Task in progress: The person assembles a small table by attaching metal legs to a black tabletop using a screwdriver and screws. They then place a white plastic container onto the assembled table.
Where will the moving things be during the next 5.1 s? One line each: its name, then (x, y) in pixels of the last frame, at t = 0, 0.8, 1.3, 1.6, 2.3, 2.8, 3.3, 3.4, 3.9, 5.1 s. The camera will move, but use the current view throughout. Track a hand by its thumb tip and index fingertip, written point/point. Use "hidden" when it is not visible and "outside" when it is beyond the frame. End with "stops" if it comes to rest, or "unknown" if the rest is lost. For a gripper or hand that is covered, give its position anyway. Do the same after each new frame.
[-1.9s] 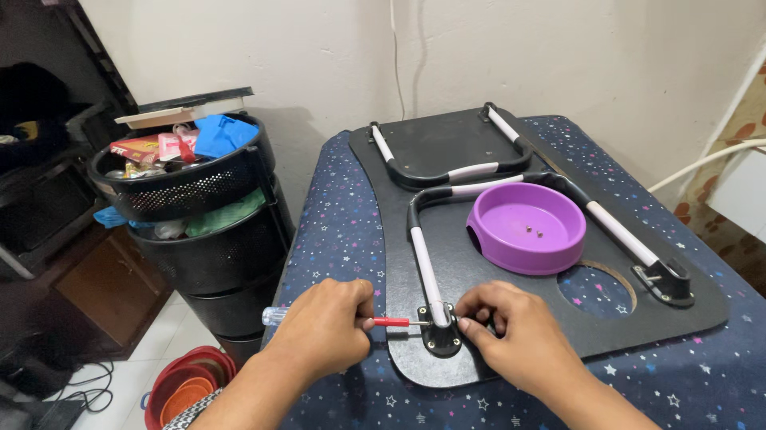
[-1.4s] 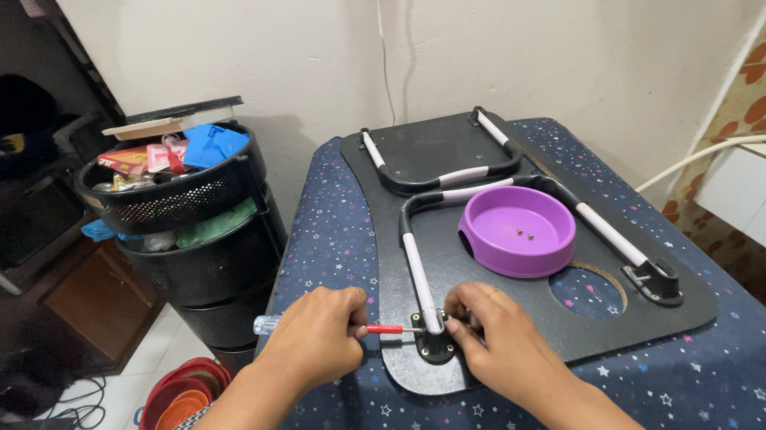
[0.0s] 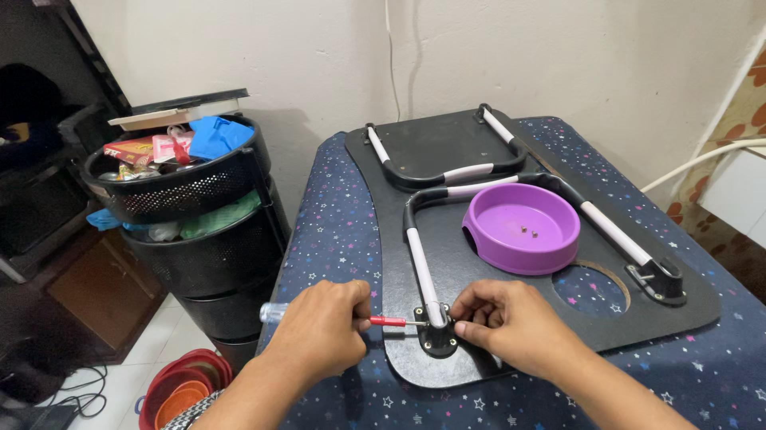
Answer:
screwdriver with red shaft and clear handle: (346, 318) (354, 337) (343, 338) (350, 339) (347, 328) (356, 338) (345, 325) (344, 330) (355, 342) (346, 325)
left hand: (355, 327)/(354, 322) (362, 331)/(356, 346) (370, 337)/(367, 337) (370, 329)/(373, 343) (384, 332)/(378, 329) (370, 342)/(380, 346) (384, 329)/(377, 328) (377, 336)/(375, 333) (373, 337)/(381, 347) (374, 336)/(377, 343)

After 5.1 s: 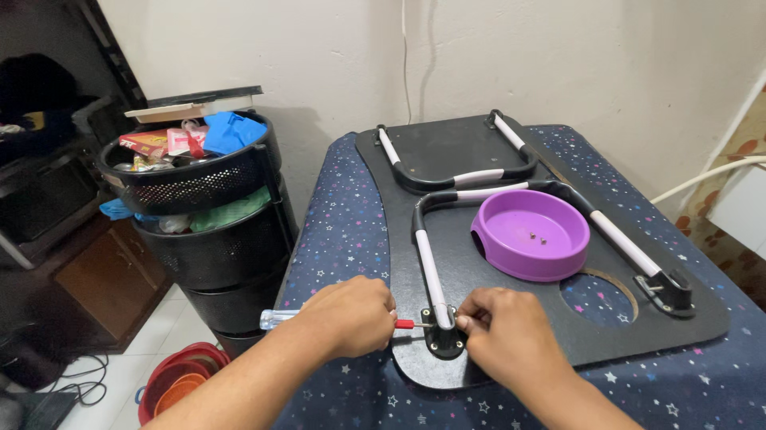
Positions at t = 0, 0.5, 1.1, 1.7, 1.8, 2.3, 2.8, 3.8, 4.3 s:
left hand: (378, 334)/(380, 341) (388, 318)/(382, 313) (383, 337)/(381, 330) (391, 328)/(382, 324) (393, 330)/(383, 324) (395, 328)/(385, 323) (395, 326)/(387, 321) (399, 323)/(378, 326) (396, 326)/(380, 326)
right hand: (462, 319)/(463, 316) (458, 322)/(459, 311) (456, 315)/(457, 308) (472, 325)/(464, 313) (467, 323)/(457, 311) (468, 318)/(455, 296) (457, 321)/(463, 327) (458, 323)/(459, 309) (449, 322)/(453, 326)

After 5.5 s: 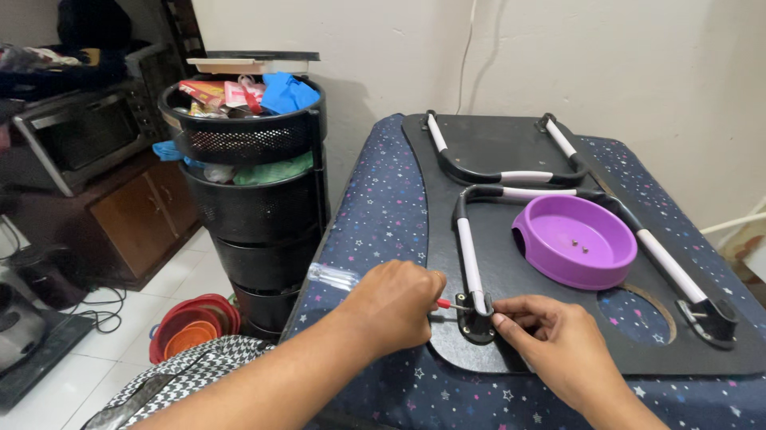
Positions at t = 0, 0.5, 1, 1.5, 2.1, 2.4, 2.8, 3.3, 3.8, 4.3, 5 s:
screwdriver with red shaft and clear handle: (393, 293) (395, 302) (387, 309) (385, 296) (384, 300) (387, 300) (390, 295) (392, 295) (391, 294) (392, 299) (390, 301)
left hand: (419, 312)/(425, 303) (415, 304)/(419, 316) (437, 324)/(426, 290) (389, 319)/(390, 287) (380, 314)/(383, 294) (383, 312)/(387, 292) (385, 307)/(384, 297) (384, 298)/(383, 310) (396, 299)/(379, 289) (392, 304)/(378, 294) (390, 305)/(376, 295)
right hand: (493, 319)/(498, 311) (491, 319)/(494, 316) (497, 314)/(495, 310) (502, 313)/(502, 311) (511, 314)/(510, 308) (512, 313)/(511, 306) (508, 311)/(506, 308) (505, 313)/(502, 310) (500, 307)/(502, 311) (503, 314)/(504, 312) (500, 314)/(504, 297)

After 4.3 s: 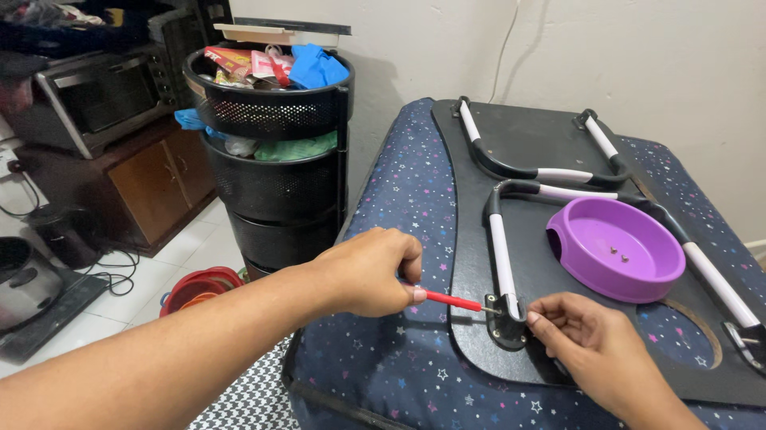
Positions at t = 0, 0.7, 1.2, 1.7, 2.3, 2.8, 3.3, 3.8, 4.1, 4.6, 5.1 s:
left hand: (419, 299)/(404, 286) (417, 300)/(403, 288) (417, 302)/(404, 291) (415, 300)/(400, 290) (414, 300)/(399, 291) (413, 301)/(400, 290) (415, 299)/(400, 290) (407, 296)/(401, 279) (412, 303)/(417, 273) (413, 297)/(409, 280) (400, 298)/(393, 296)
right hand: (533, 320)/(533, 317) (533, 320)/(538, 303) (528, 320)/(546, 309) (527, 320)/(527, 312) (527, 321)/(528, 308) (530, 315)/(553, 293) (529, 321)/(573, 299) (528, 324)/(564, 296) (528, 318)/(566, 296) (529, 317)/(570, 291) (530, 318)/(574, 296)

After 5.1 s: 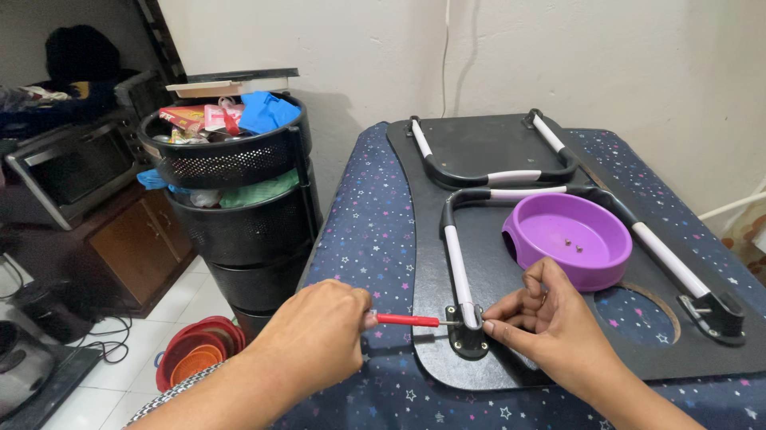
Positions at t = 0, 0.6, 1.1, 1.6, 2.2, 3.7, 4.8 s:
left hand: (363, 325)/(357, 324) (373, 319)/(356, 329) (374, 325)/(359, 324) (373, 329)/(359, 312) (365, 331)/(357, 317) (378, 324)/(362, 309) (372, 329)/(365, 310)

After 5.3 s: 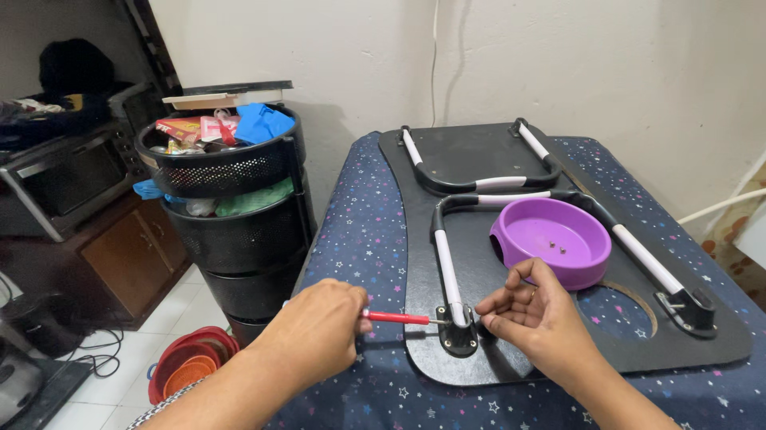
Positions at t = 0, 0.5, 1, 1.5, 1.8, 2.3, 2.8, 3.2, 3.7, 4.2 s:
screwdriver with red shaft and clear handle: (365, 315) (365, 316) (371, 310) (369, 310) (368, 309) (354, 321) (364, 319) (367, 329) (366, 322) (366, 332)
left hand: (368, 321)/(361, 307) (370, 318)/(359, 314) (366, 320)/(361, 301) (370, 317)/(358, 310) (374, 321)/(367, 301) (368, 322)/(357, 318) (377, 324)/(362, 326) (381, 333)/(363, 333) (374, 332)/(374, 324) (382, 340)/(370, 338)

